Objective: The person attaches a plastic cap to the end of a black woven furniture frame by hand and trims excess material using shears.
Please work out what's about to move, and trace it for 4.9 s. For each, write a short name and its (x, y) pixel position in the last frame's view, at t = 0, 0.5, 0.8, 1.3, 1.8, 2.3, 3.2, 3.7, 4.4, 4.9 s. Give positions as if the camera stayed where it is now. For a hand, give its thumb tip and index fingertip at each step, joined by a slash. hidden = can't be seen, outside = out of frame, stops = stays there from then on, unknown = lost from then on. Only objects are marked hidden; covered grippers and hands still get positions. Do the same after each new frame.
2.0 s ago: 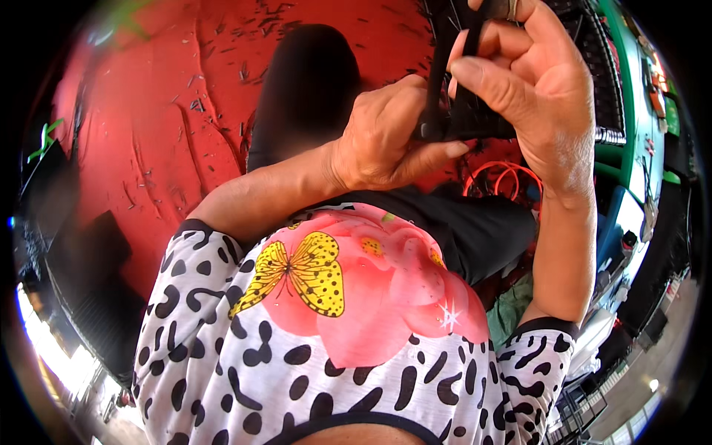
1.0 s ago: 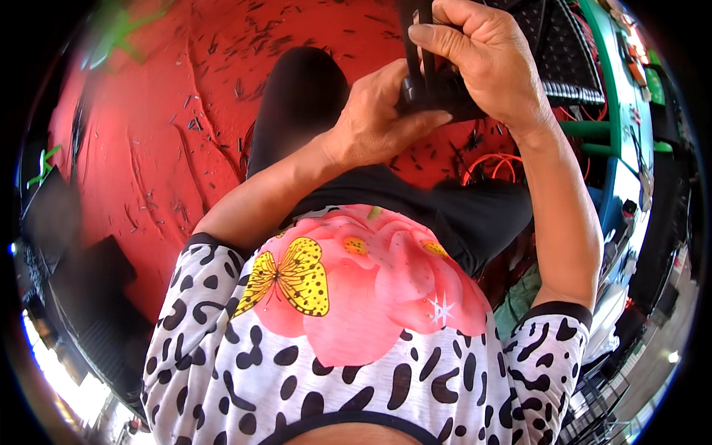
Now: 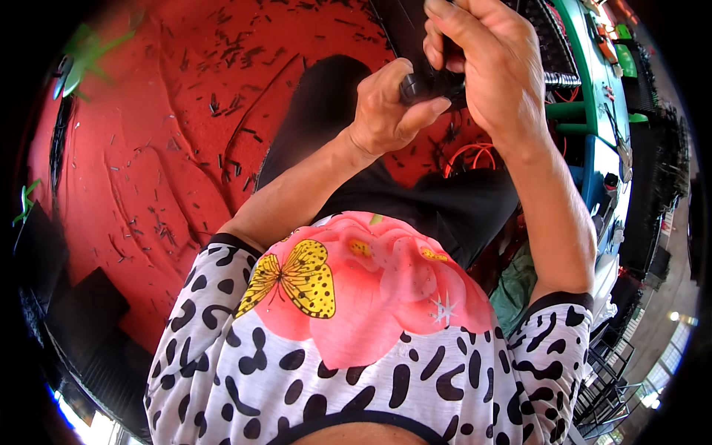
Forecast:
black woven furniture frame: (473, 33) (484, 45) (479, 77) (437, 84) (439, 100) (482, 81) (490, 27) (482, 43) (517, 71) (521, 71)
left hand: (449, 105)/(414, 88) (423, 105)/(424, 77) (418, 60)/(407, 85) (387, 41)/(393, 60) (361, 66)/(374, 39) (459, 54)/(445, 74) (499, 100)/(491, 125) (510, 111)/(514, 116) (536, 140)/(529, 149) (539, 133)/(537, 146)
right hand: outside/(459, 35) (371, 29)/(398, 38) (362, 37)/(385, 43) (344, 31)/(357, 33) outside/(486, 7) (537, 48)/(538, 48) (470, 66)/(480, 68) (486, 84)/(501, 80) (644, 141)/(676, 125) (559, 159)/(548, 107)

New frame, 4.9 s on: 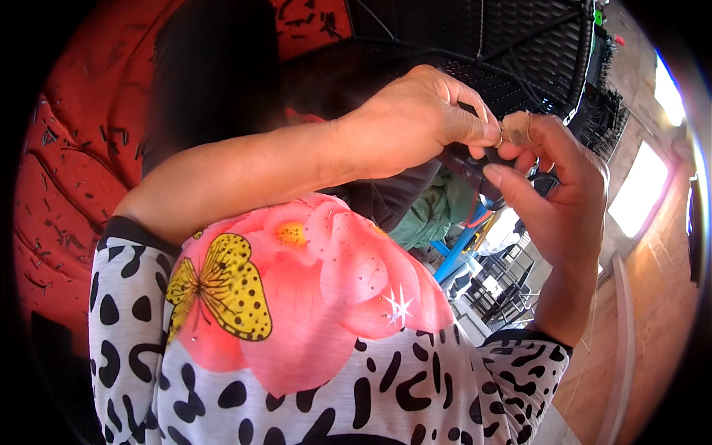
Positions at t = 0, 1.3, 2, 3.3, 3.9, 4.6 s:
black woven furniture frame: (489, 61) (509, 64) (450, 16) outside outside (396, 5)
left hand: (492, 133)/(485, 143) (433, 87)/(445, 98) (284, 17)/(310, 6) (190, 6)/outside outside outside
right hand: (509, 168)/(512, 115) (595, 183)/(610, 165) (477, 208)/(479, 208) (484, 195)/(482, 200) (487, 210)/(489, 207) (477, 203)/(482, 203)

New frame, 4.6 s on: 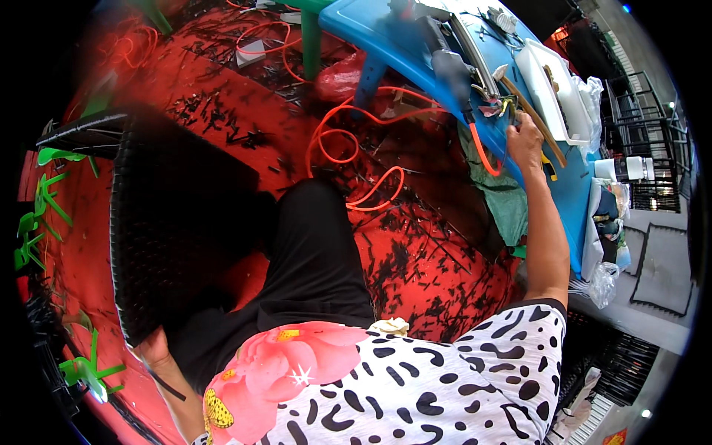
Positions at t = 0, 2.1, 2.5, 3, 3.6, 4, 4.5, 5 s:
black woven furniture frame: (167, 200) (103, 270) (100, 274) (109, 272) (129, 270) (131, 270) (136, 262) (136, 260)
yellow-handled shears: (506, 109) (95, 265) (119, 316) (126, 289) (122, 298) (135, 313) (134, 318) (133, 320)
left hand: (125, 325)/(123, 301) (141, 303)/(142, 296) (153, 321)/(145, 307) (159, 319)/(158, 307) (170, 306)/(173, 306) (171, 303)/(175, 308) (177, 295)/(181, 300) (173, 291)/(176, 293)
right hand: (509, 120)/(514, 111) (66, 258)/(64, 235) (102, 368)/(113, 244) (119, 311)/(100, 224) (116, 339)/(125, 212) (138, 342)/(140, 237) (129, 337)/(131, 247) (121, 322)/(144, 266)

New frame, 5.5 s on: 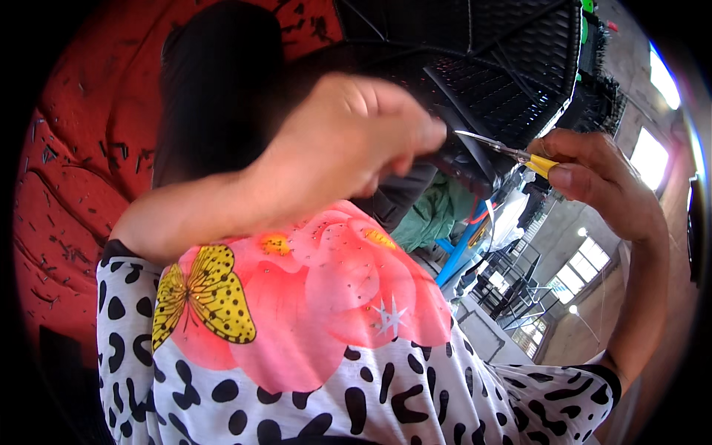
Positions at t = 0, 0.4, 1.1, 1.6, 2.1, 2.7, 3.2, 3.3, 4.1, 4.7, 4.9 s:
black woven furniture frame: (473, 61) (462, 51) (457, 46) (458, 43) (461, 39) (489, 82) (487, 80) (473, 64) (483, 59) (481, 101) (475, 80)
yellow-handled shears: (525, 159) (526, 148) (523, 143) (531, 140) (521, 126) (587, 140) hidden hidden hidden hidden hidden
left hand: (432, 137)/(431, 151) (459, 134)/(464, 149) (460, 116)/(464, 136) (461, 116)/(465, 137) (462, 120)/(467, 138) (456, 113)/(449, 131) (415, 73)/(404, 90) (392, 68)/(377, 90) (407, 86)/(411, 99) (387, 143)/(394, 143) (414, 103)/(417, 112)
right hand: (549, 167)/(546, 164) (548, 161)/(546, 169) (537, 164)/(545, 158) (546, 172)/(545, 138) (537, 162)/(552, 103) (596, 154)/(571, 134) (512, 186)/(507, 188) (514, 165)/(511, 171) (517, 115)/(524, 123) (529, 112)/(535, 118) (533, 107)/(544, 109)

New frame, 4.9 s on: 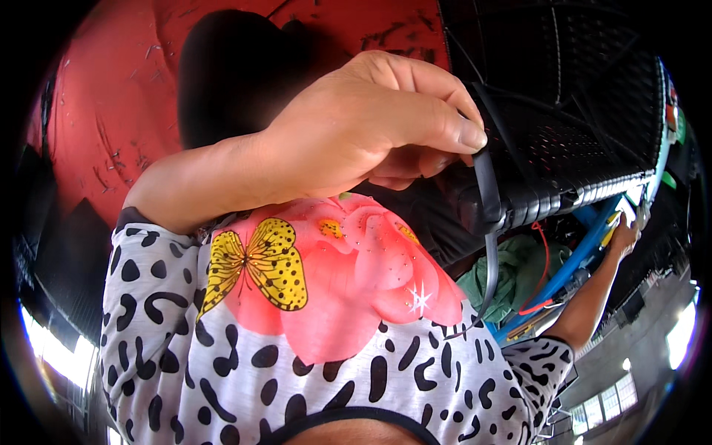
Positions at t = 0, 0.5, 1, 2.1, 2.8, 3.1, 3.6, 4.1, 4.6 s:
black woven furniture frame: (551, 117) (488, 84) (469, 90) (481, 113) (474, 108) (478, 103) (477, 90) (482, 90) (483, 77)
left hand: (466, 130)/(471, 145) (482, 132)/(485, 162) (466, 180)/(478, 164) (466, 209)/(483, 192) (453, 197)/(477, 186) (452, 191)/(470, 177) (452, 176)/(469, 162) (452, 180)/(472, 164) (462, 168)/(476, 144)
right hand: (624, 207)/(634, 212) (514, 182)/(522, 129) (507, 201)/(508, 181) (498, 210)/(500, 193) (475, 211)/(484, 184) (468, 216)/(487, 177) (472, 194)/(488, 162) (475, 186)/(492, 171) (514, 151)/(510, 129)

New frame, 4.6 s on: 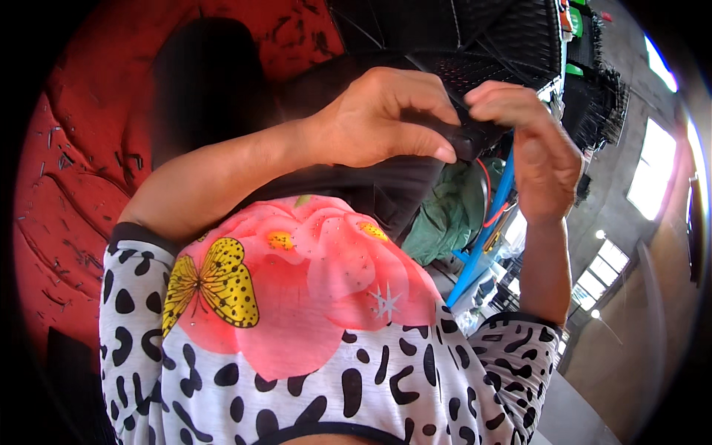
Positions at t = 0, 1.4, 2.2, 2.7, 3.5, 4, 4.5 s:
black woven furniture frame: (462, 56) (483, 10) (488, 33) (477, 20) (537, 24) (524, 5) outside
yellow-handled shears: hidden (544, 116) (544, 116) (544, 116) (540, 132) (524, 96) (502, 70)
left hand: (444, 161)/(453, 130) (386, 66)/(440, 6) (392, 41)/(399, 38) (370, 43)/(358, 34) (447, 48)/(444, 56) (473, 12)/(472, 16) (477, 16)/(479, 25)
right hand: (511, 142)/(501, 115) (423, 60)/(462, 33) (449, 123)/(472, 114) (533, 116)/(547, 128) (540, 120)/(552, 121) (509, 143)/(551, 83) (483, 107)/(538, 59)

